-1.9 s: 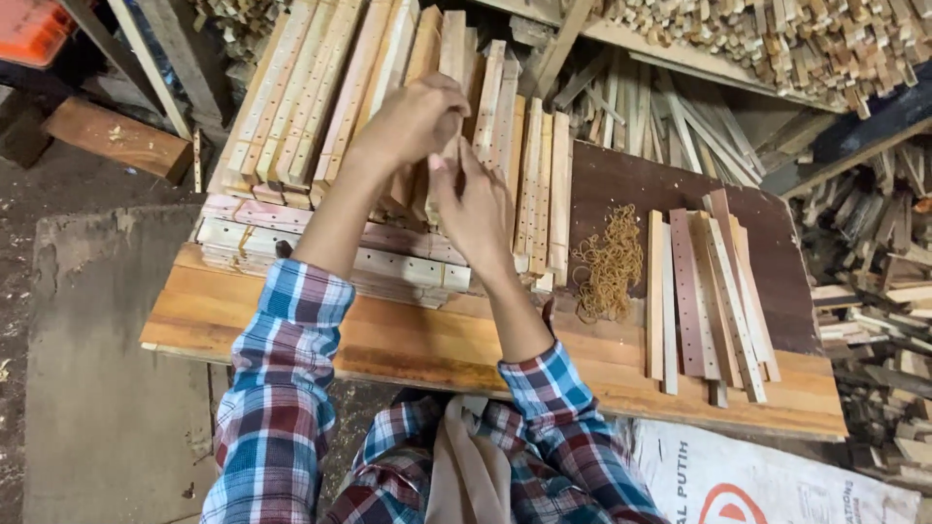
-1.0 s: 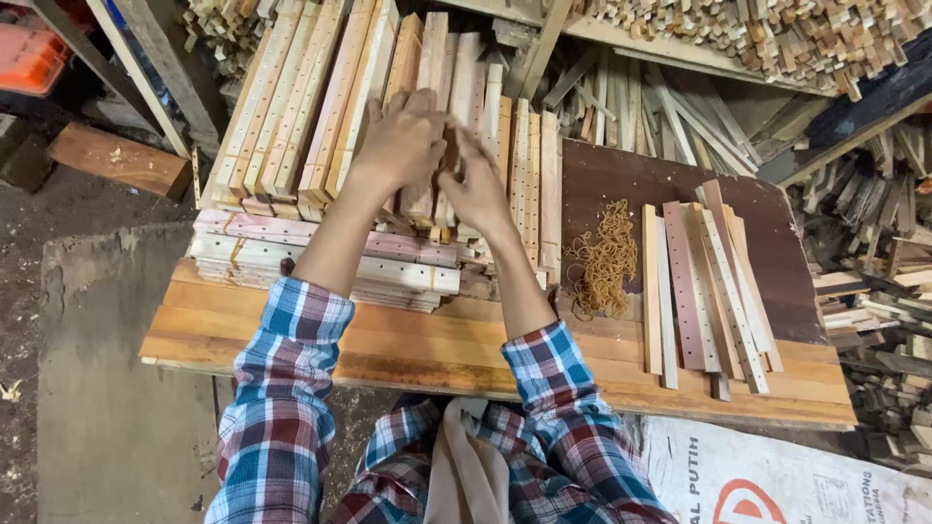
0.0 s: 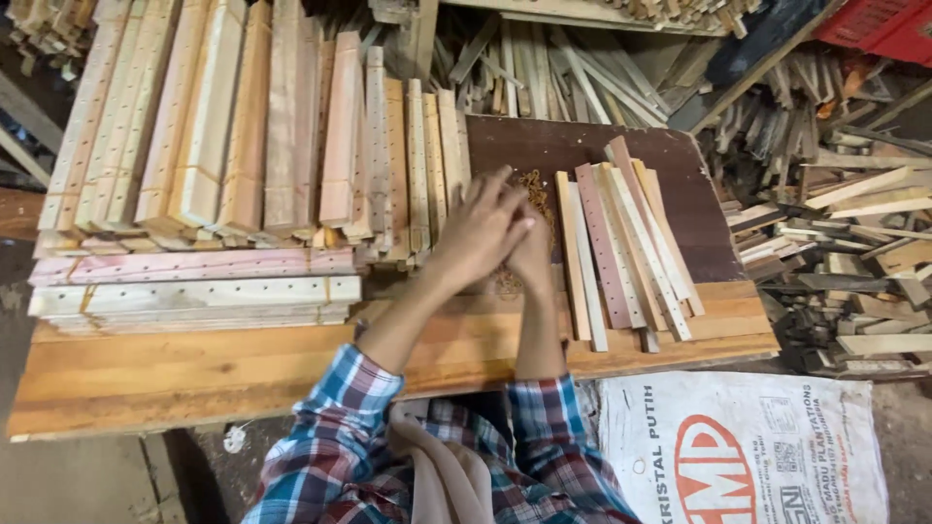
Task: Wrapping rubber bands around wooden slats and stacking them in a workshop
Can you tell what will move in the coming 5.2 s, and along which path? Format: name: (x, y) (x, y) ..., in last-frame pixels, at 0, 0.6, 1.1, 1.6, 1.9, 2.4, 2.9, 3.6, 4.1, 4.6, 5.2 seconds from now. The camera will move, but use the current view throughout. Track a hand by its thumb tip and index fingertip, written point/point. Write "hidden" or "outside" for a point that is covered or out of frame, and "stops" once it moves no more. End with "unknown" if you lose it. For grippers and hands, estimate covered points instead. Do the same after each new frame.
pink and cream drilled slat bundle: (603, 245) (603, 245) (603, 245) (603, 245) (603, 245) (598, 239) (599, 231) (564, 228) (565, 236) (568, 240) (571, 229)
tan and peach drilled slat bundle: (572, 256) (572, 256) (572, 256) (571, 240) (575, 227) (585, 247) stops
left hand: (526, 228)/(523, 200) (545, 261)/(545, 247) (548, 259)/(546, 244) (555, 249)/(558, 245) (560, 255)/(565, 255) (573, 279)/(577, 277) (586, 263)/(589, 248) (566, 247)/(557, 228) (564, 248)/(556, 232) (580, 253)/(574, 242) (575, 252)/(567, 239)
right hand: (486, 223)/(492, 199) (566, 264)/(580, 244) (567, 263)/(584, 250) (568, 267)/(582, 254) (569, 263)/(584, 254) (608, 269)/(620, 262) (602, 272)/(614, 261) (627, 258)/(650, 237) (638, 246)/(661, 223) (608, 265)/(621, 262) (574, 254)/(582, 241)

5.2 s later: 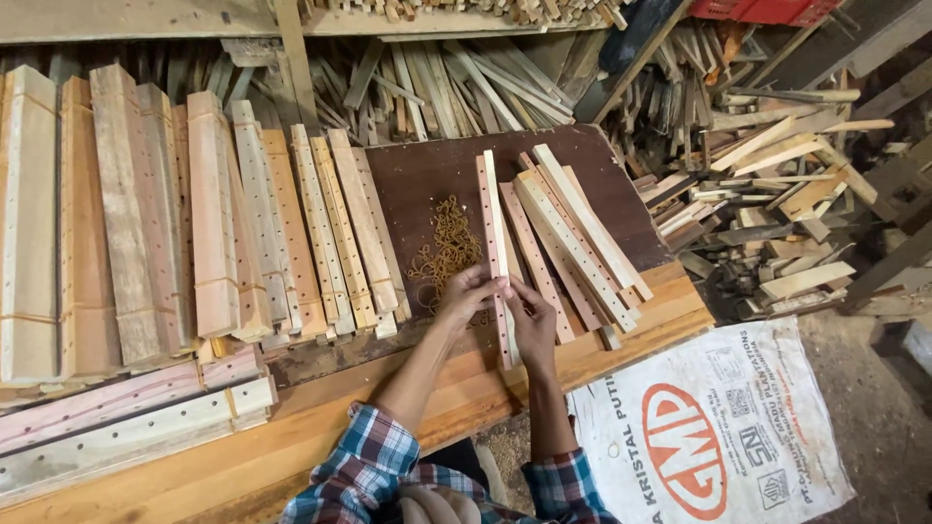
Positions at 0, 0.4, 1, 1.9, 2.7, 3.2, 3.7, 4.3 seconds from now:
pink and cream drilled slat bundle: (498, 259) (495, 270) (419, 348) (404, 357) (394, 329) (391, 329) (392, 330) (417, 359)
left hand: (506, 282)/(497, 267) (497, 313)/(491, 287) (426, 363)/(424, 339) (468, 347)/(455, 319) (447, 306)/(429, 283) (446, 307)/(429, 287) (451, 305)/(428, 288) (491, 353)/(475, 331)
right hand: (504, 290)/(510, 274) (501, 309)/(504, 291) (519, 287)/(520, 280) (507, 301)/(502, 304) (493, 249)/(494, 250) (498, 238)/(500, 239) (546, 312)/(514, 336) (504, 309)/(495, 304)

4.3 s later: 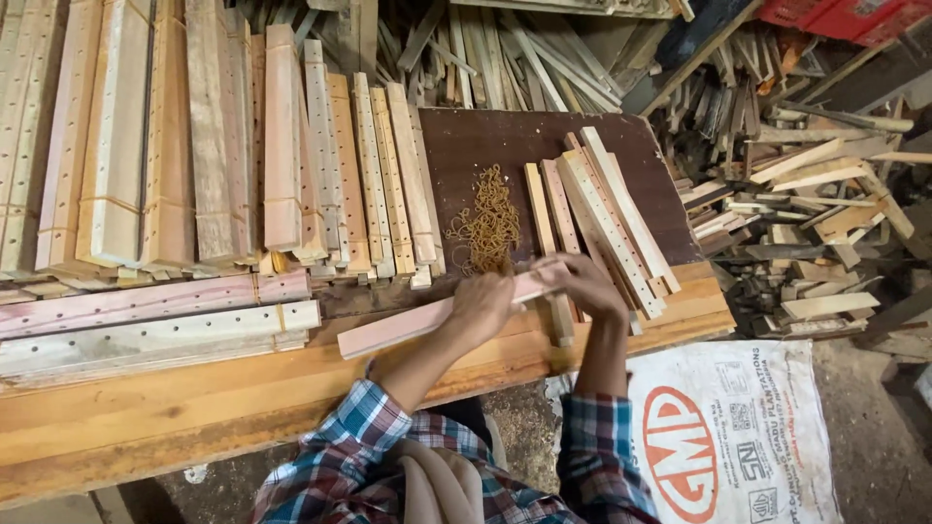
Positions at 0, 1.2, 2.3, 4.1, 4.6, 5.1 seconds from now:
pink and cream drilled slat bundle: (449, 311) (491, 217) (430, 292) (430, 292) (441, 292) (444, 311)
left hand: (522, 315)/(508, 293) (507, 256)/(486, 251) (483, 284)/(484, 263) (504, 278)/(505, 245) (514, 284)/(511, 261) (527, 316)/(509, 268)
right hand: (543, 273)/(533, 269) (491, 302)/(505, 281) (542, 217)/(537, 213) (526, 295)/(520, 317) (552, 250)/(544, 251) (535, 284)/(527, 280)

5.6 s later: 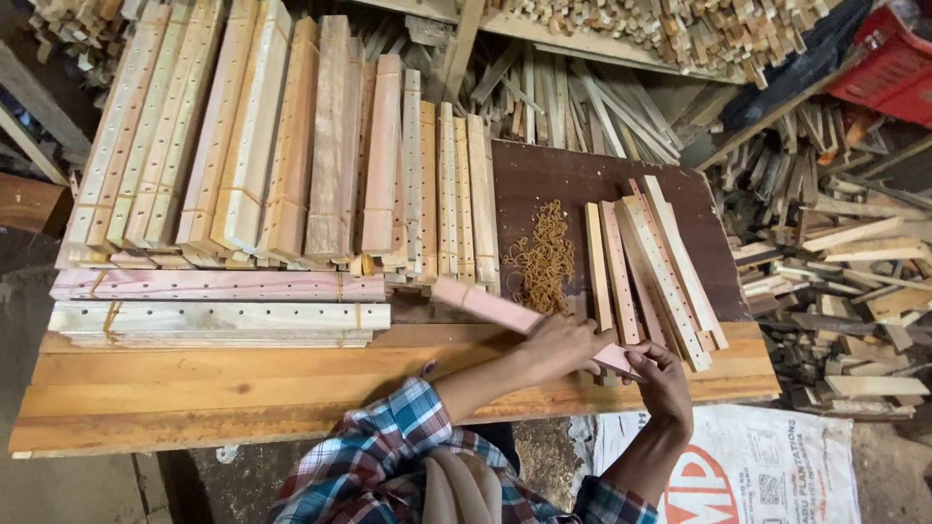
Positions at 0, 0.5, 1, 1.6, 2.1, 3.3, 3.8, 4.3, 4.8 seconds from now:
pink and cream drilled slat bundle: (536, 326) (519, 234) (440, 194) (435, 186) stops
tan and peach drilled slat bundle: (599, 284) (599, 284) (599, 284) (599, 284) (601, 280) (621, 260) (615, 283) (622, 282) (636, 271)
left hand: (592, 374)/(602, 337) (539, 282)/(545, 288) (452, 241)/(449, 234) (557, 274)/(547, 262) (603, 332)/(594, 301) (645, 305)/(632, 299) (623, 304)/(600, 292) (629, 312)/(599, 297) (647, 298)/(621, 288)
right hand: (627, 353)/(622, 347) (540, 311)/(549, 288) (432, 282)/(436, 256) (538, 309)/(545, 291) (599, 329)/(607, 329) (633, 327)/(637, 319) (646, 334)/(664, 329) (639, 328)/(638, 321) (647, 319)/(645, 312)

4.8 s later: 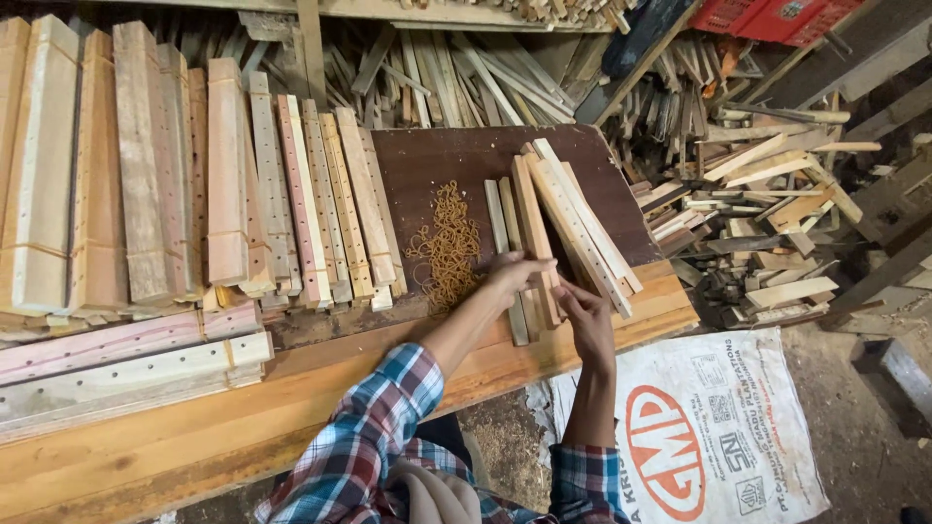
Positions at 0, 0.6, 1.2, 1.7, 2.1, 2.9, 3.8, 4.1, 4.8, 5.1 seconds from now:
tan and peach drilled slat bundle: (539, 240) (528, 240) (484, 300) (411, 327) (396, 332) (386, 333) (388, 330) (391, 332) (405, 342) (408, 358)
left hand: (554, 265)/(533, 259) (537, 280)/(523, 267) (454, 333)/(452, 326) (480, 320)/(470, 293) (478, 323)/(471, 296) (464, 320)/(449, 298) (472, 316)/(450, 298) (473, 319)/(462, 280) (486, 347)/(479, 312) (499, 366)/(487, 325)
right hand: (551, 287)/(550, 280) (527, 308)/(530, 291) (588, 256)/(579, 252) (515, 290)/(511, 286) (501, 286)/(494, 289) (475, 247)/(473, 236) (490, 277)/(495, 264) (468, 343)/(471, 335) (500, 317)/(503, 304) (500, 336)/(499, 331)

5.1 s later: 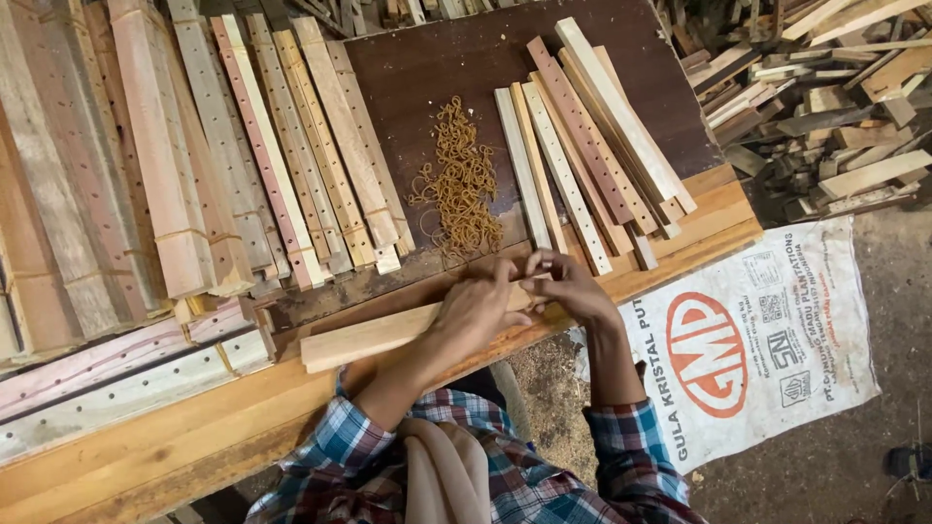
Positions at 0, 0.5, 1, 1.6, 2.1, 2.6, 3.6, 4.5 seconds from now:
tan and peach drilled slat bundle: (422, 325) (553, 215) (467, 165) (487, 258) (423, 296) (416, 298) (417, 293) (426, 298)
left hand: (524, 320)/(508, 275) (553, 299)/(533, 277) (485, 203)/(483, 192) (480, 288)/(481, 264) (490, 291)/(483, 258) (489, 287)/(477, 264) (497, 283)/(480, 255) (507, 293)/(505, 258)
right hand: (523, 289)/(521, 280) (648, 290)/(631, 284) (478, 293)/(471, 286) (603, 206)/(586, 195) (528, 235)/(527, 229) (435, 212)/(432, 207) (516, 258)/(515, 237) (531, 257)/(529, 251)

